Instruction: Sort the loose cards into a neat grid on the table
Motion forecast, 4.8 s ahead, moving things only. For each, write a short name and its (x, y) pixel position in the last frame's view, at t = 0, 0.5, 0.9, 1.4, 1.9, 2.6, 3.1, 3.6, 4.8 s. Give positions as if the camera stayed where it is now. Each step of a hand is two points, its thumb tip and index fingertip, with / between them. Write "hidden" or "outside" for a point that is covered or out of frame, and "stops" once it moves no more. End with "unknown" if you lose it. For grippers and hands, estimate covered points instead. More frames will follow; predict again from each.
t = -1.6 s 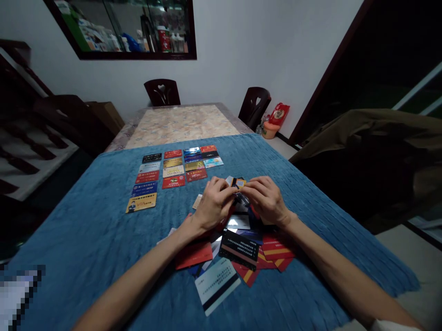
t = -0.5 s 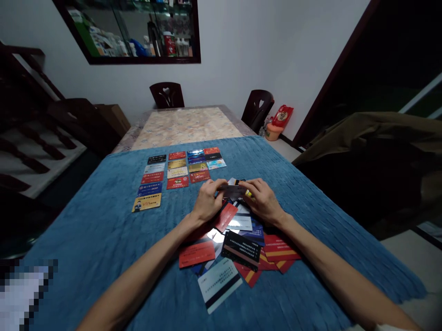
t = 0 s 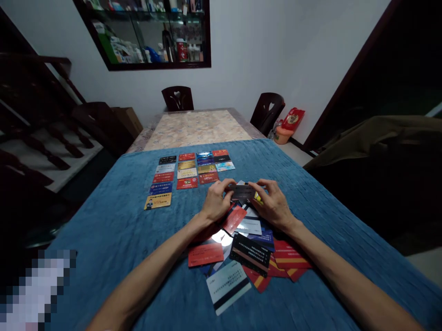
silver-gray card: (242, 193) (239, 189) (218, 184) (177, 169) (160, 163) (160, 167) (161, 167) (161, 167) (165, 167)
left hand: (229, 192)/(237, 187) (233, 197)/(237, 180) (211, 193)/(218, 177) (175, 180)/(180, 168) (157, 173)/(161, 164) (157, 176)/(159, 170) (157, 174)/(160, 172) (155, 175)/(161, 171) (162, 167)/(164, 169)
right hand: (252, 196)/(247, 183) (251, 196)/(246, 181) (230, 194)/(226, 179) (194, 179)/(189, 169) (174, 171)/(171, 162) (172, 174)/(171, 170) (173, 173)/(172, 170) (174, 172)/(172, 170) (186, 164)/(185, 167)

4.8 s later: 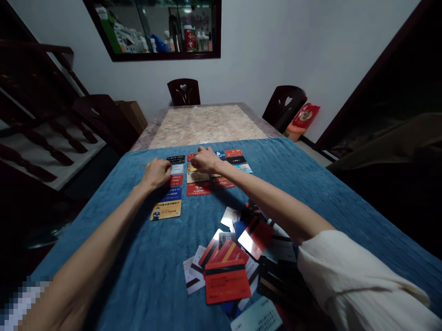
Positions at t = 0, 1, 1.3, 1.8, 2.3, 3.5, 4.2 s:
red card: (256, 236) (259, 237) (259, 239) (256, 225) (259, 224) (259, 211) (260, 207)
left hand: (169, 169)/(171, 171) (263, 253)/(255, 235) (261, 254)/(254, 232) (256, 241)/(249, 229) (254, 235)/(249, 235) (245, 214)/(251, 217) (246, 216)/(252, 219)
right hand: (197, 166)/(195, 168) (264, 223)/(256, 223) (270, 243)/(258, 232) (268, 229)/(259, 220) (266, 232)/(257, 217) (271, 215)/(266, 214) (276, 206)/(270, 206)

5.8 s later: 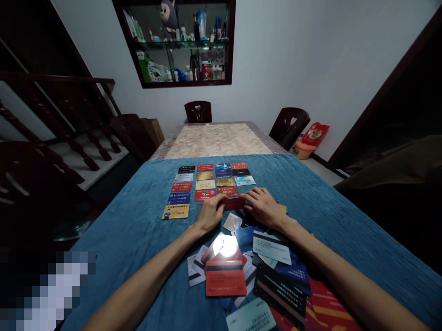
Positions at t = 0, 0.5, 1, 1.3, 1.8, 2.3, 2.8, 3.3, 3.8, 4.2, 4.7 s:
red card: (234, 202) (235, 201) (236, 200) (237, 199) (236, 197) (226, 191) (208, 166) (205, 159) (204, 164) stops
left hand: (223, 205)/(230, 200) (223, 203)/(231, 197) (224, 202)/(231, 196) (225, 203)/(231, 193) (226, 207)/(233, 190) (219, 203)/(224, 189) (202, 176)/(205, 170) (198, 166)/(200, 163) (197, 170)/(200, 168) (196, 172)/(200, 170) (196, 172)/(201, 167)
right hand: (245, 205)/(238, 198) (244, 204)/(239, 195) (245, 203)/(238, 193) (247, 202)/(239, 192) (248, 203)/(242, 192) (238, 200)/(233, 188) (219, 176)/(217, 166) (213, 167)/(213, 163) (211, 170)/(211, 167) stops

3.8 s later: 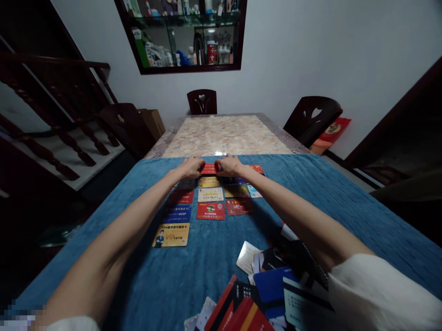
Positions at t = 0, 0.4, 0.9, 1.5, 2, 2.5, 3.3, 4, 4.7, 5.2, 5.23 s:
black card with white text: (318, 262) (318, 262) (318, 262) (318, 262) (318, 262) (318, 262) (318, 262) (318, 262) (323, 250) (301, 237) (299, 236)
left hand: (199, 173)/(203, 170) (198, 176)/(203, 173) (198, 176)/(205, 169) (198, 176)/(204, 173) (199, 174)/(205, 173) (208, 176)/(213, 172) (246, 218)/(259, 213) (294, 253)/(294, 249) (298, 253)/(297, 246) (304, 257)/(290, 231) (303, 257)/(289, 231)
right hand: (218, 174)/(218, 169) (218, 174)/(217, 171) (218, 173)/(216, 169) (217, 173)/(216, 172) (219, 172)/(217, 169) (238, 178)/(234, 175) (297, 224)/(291, 221) (303, 248)/(297, 237) (317, 231)/(317, 233) (308, 224)/(293, 213) (306, 223)/(292, 212)

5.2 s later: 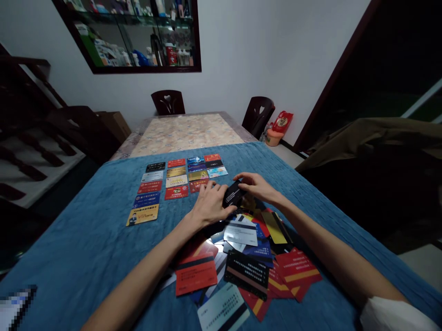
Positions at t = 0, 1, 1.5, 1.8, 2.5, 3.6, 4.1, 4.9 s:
black card with white text: (233, 194) (224, 191) (223, 190) (223, 189) (223, 194) (197, 196) (194, 200) (192, 196)
left hand: (234, 206)/(228, 194) (213, 194)/(218, 198) (210, 192)/(215, 196) (209, 193)/(215, 197) (216, 189)/(222, 188) (185, 205)/(197, 200) (181, 202)/(190, 196) (182, 202)/(187, 190)
right hand: (238, 186)/(232, 182) (233, 188)/(229, 189) (233, 190)/(230, 190) (233, 188)/(232, 190) (228, 190)/(225, 192) (208, 197)/(201, 198) (207, 203)/(197, 192) (204, 199)/(194, 189)

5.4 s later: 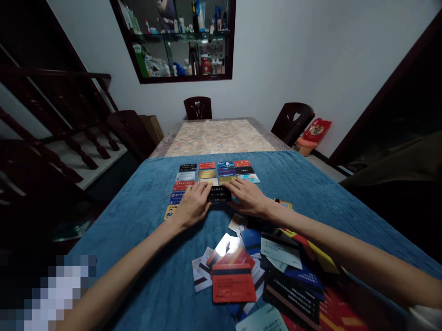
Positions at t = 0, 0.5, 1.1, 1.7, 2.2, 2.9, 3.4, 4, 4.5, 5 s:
black card with white text: (219, 194) (198, 178) (187, 163) stops
left hand: (209, 202)/(215, 186) (190, 186)/(196, 173) (180, 171)/(184, 164) (181, 171)/(185, 168) (182, 172)/(185, 169) (180, 172)/(186, 169) (180, 171)/(187, 164) (198, 177)/(201, 178) (227, 192)/(229, 197) (263, 213)/(261, 213)
right hand: (229, 202)/(222, 188) (208, 187)/(204, 173) (196, 170)/(195, 163) (195, 170)/(195, 166) (196, 171)/(194, 167) (196, 170)/(194, 167) (203, 169)/(199, 166) (224, 177)/(225, 180) (256, 192)/(256, 196) (277, 198)/(273, 194)

